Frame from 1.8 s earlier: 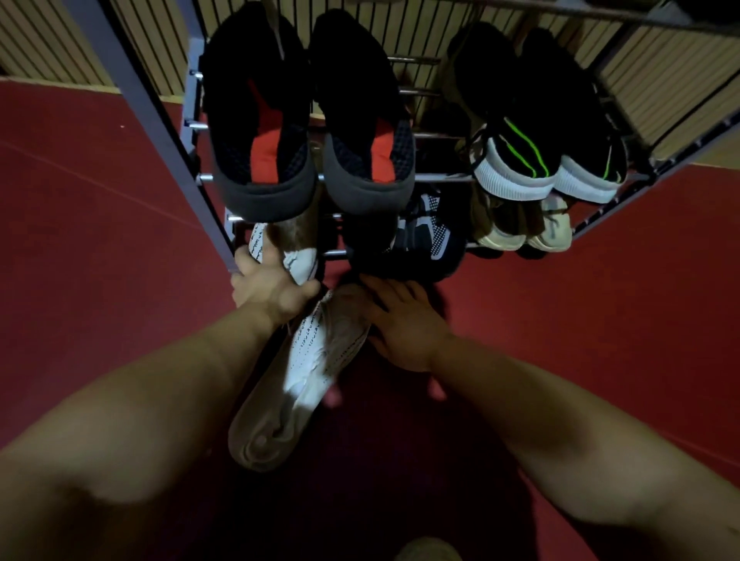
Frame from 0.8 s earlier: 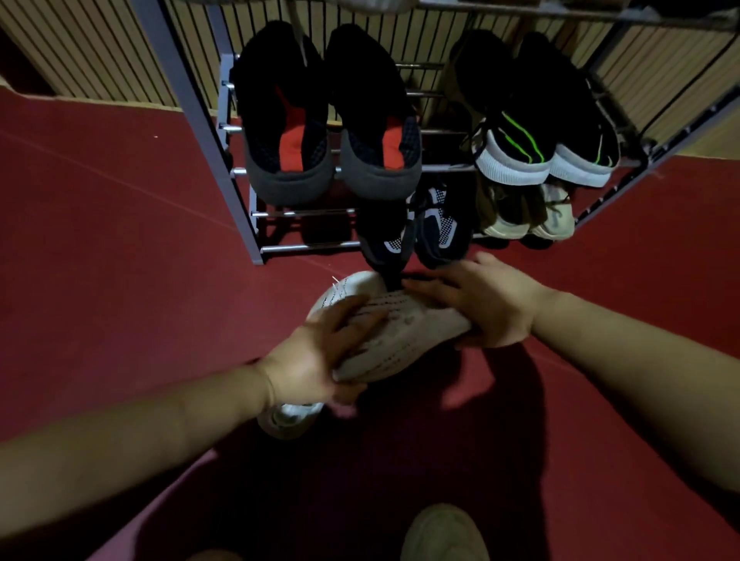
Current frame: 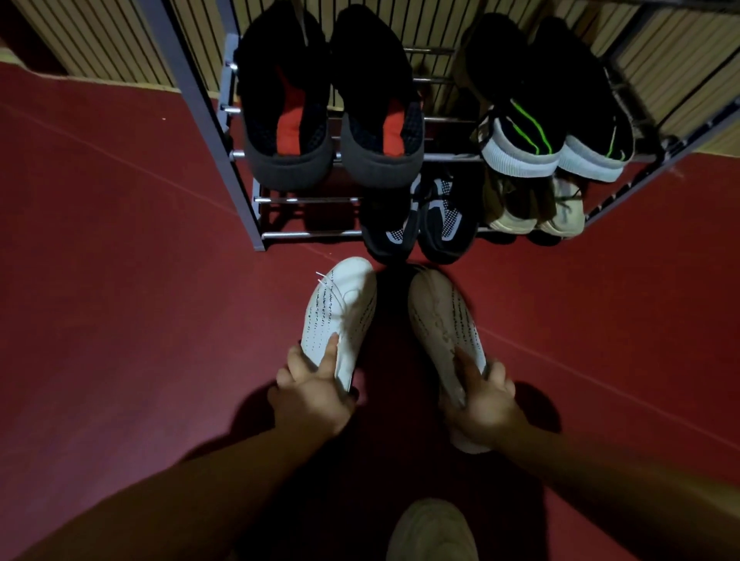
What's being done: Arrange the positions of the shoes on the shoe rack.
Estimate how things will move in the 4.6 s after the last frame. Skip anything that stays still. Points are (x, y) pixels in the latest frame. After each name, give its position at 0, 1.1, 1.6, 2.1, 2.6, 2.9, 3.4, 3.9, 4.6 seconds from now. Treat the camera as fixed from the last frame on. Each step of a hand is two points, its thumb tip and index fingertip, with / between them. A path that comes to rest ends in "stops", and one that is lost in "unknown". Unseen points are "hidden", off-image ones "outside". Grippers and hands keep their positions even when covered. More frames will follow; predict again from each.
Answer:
white sneaker with green heel stripes: (449, 347) (409, 213) (383, 209) (342, 213) (339, 214) (350, 218) (347, 203) (344, 203) (341, 203)
white sneaker with green heel stripes: (336, 330) (291, 214) (283, 213) (288, 221) (289, 223) (288, 213) stops
black sneaker with gray pattern: (449, 215) (449, 215) (449, 215) (449, 215) (449, 215) (449, 215) (446, 211) (465, 243) (457, 230)
left hand: (363, 383)/(335, 326) (327, 281)/(334, 225) (310, 239)/(306, 232) (309, 255)/(292, 213) (307, 253)/(297, 212) (335, 264)/(337, 203) (375, 250)/(375, 196) (374, 246)/(365, 195) (372, 247)/(364, 187)
right hand: (436, 394)/(456, 340) (375, 276)/(393, 227) (369, 245)/(386, 208) (321, 245)/(334, 230) (328, 256)/(336, 226) (357, 259)/(363, 200) (435, 241)/(437, 219) (469, 300)/(465, 275) (436, 275)/(485, 224)

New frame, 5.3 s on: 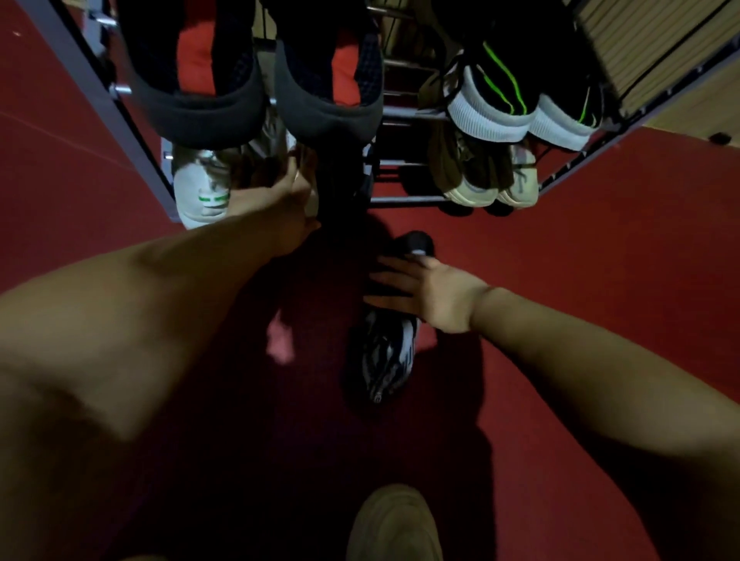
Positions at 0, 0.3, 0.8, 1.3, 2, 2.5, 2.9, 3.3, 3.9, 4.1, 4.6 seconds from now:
black sneaker with gray pattern: (391, 324) (390, 328) (390, 328) (390, 328) (390, 319) (383, 314) (392, 309) (401, 307) (400, 311) (405, 285) (378, 181)
black sneaker with gray pattern: (346, 183) (346, 183) (341, 186) (422, 202) (446, 255) (491, 298) (475, 347) (472, 335) (472, 323) (489, 300) (446, 176)
left hand: (318, 223)/(307, 155) (315, 223)/(298, 148) (317, 219)/(295, 147) (318, 226)/(303, 172) (401, 397)/(383, 309) (362, 363)/(358, 291) (363, 366)/(359, 291) (353, 380)/(390, 313) (380, 412)/(397, 329) (414, 383)/(410, 303) (380, 236)/(375, 154)
right hand: (415, 307)/(369, 295) (354, 202)/(403, 182) (360, 194)/(363, 188) (421, 245)/(460, 225) (440, 289)/(473, 237) (524, 326)/(503, 263) (498, 316)/(460, 302) (418, 375)/(472, 336) (444, 391)/(479, 326) (459, 378)/(493, 308) (414, 247)/(443, 172)

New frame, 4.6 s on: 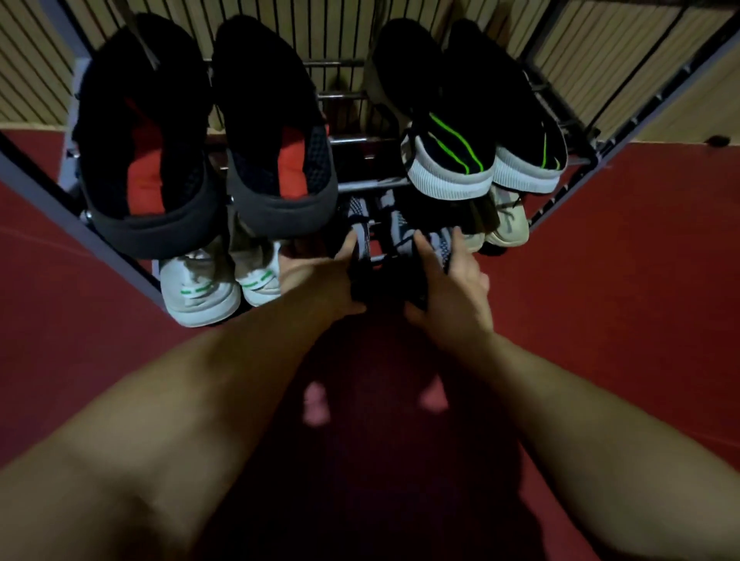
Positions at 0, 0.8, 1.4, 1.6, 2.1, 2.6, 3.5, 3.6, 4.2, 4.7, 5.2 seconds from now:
black sneaker with gray pattern: (361, 243) (347, 229) (343, 231) (361, 227) (358, 229) (337, 233) stops
black sneaker with gray pattern: (416, 237) (392, 220) (389, 220) (392, 235) stops
cream sneaker with pink-gray panels: (465, 222) (465, 222) (465, 222) (465, 222) (461, 224) (455, 272) (496, 367) (494, 373) (525, 392) stops
cream sneaker with pink-gray panels: (505, 217) (505, 217) (505, 217) (505, 217) (505, 217) (505, 217) (505, 217) (505, 217) (505, 217) (505, 217) (492, 228)
left hand: (368, 297)/(353, 219) (351, 273)/(343, 222) (346, 289)/(335, 244) (381, 265)/(366, 208) (370, 280)/(372, 219) (360, 315)/(362, 253) (396, 388)/(377, 329) (397, 390)/(378, 331) (397, 392)/(377, 331) (401, 384)/(371, 312) (402, 383)/(370, 312)
right hand: (403, 304)/(420, 228) (377, 261)/(382, 212) (372, 241)/(386, 208) (443, 232)/(457, 215) (445, 238)/(460, 226) (457, 320)/(480, 284) (529, 413)/(526, 354) (516, 407)/(524, 347) (463, 433)/(446, 413) (489, 240)/(512, 254) (493, 268)/(507, 258)

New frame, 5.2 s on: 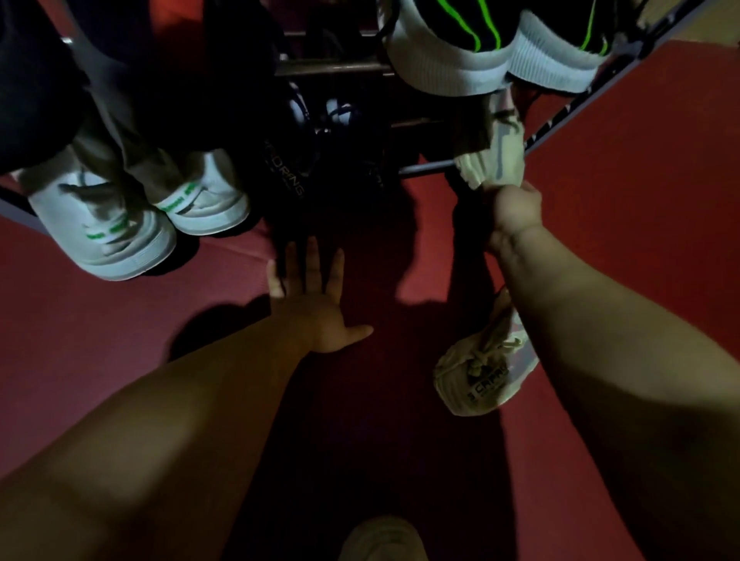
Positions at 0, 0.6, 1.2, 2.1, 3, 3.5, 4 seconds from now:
cream sneaker with pink-gray panels: (497, 353) (497, 353) (497, 353) (497, 353) (550, 356) (549, 337) (599, 296)
cream sneaker with pink-gray panels: (490, 145) (484, 135) (453, 212) (493, 272) (476, 335) (466, 326) (565, 313)
left hand: (371, 329)/(337, 248) (372, 327)/(338, 248) (371, 329)/(338, 248) (359, 328)/(337, 252) (436, 395)/(450, 312) (436, 406)/(480, 353) (510, 372)/(526, 304)
right hand: (484, 197)/(500, 185) (444, 169)/(514, 122) (452, 279)/(509, 207) (490, 291)/(495, 213) (470, 396)/(493, 338) (474, 376)/(529, 325) (524, 344)/(559, 293)

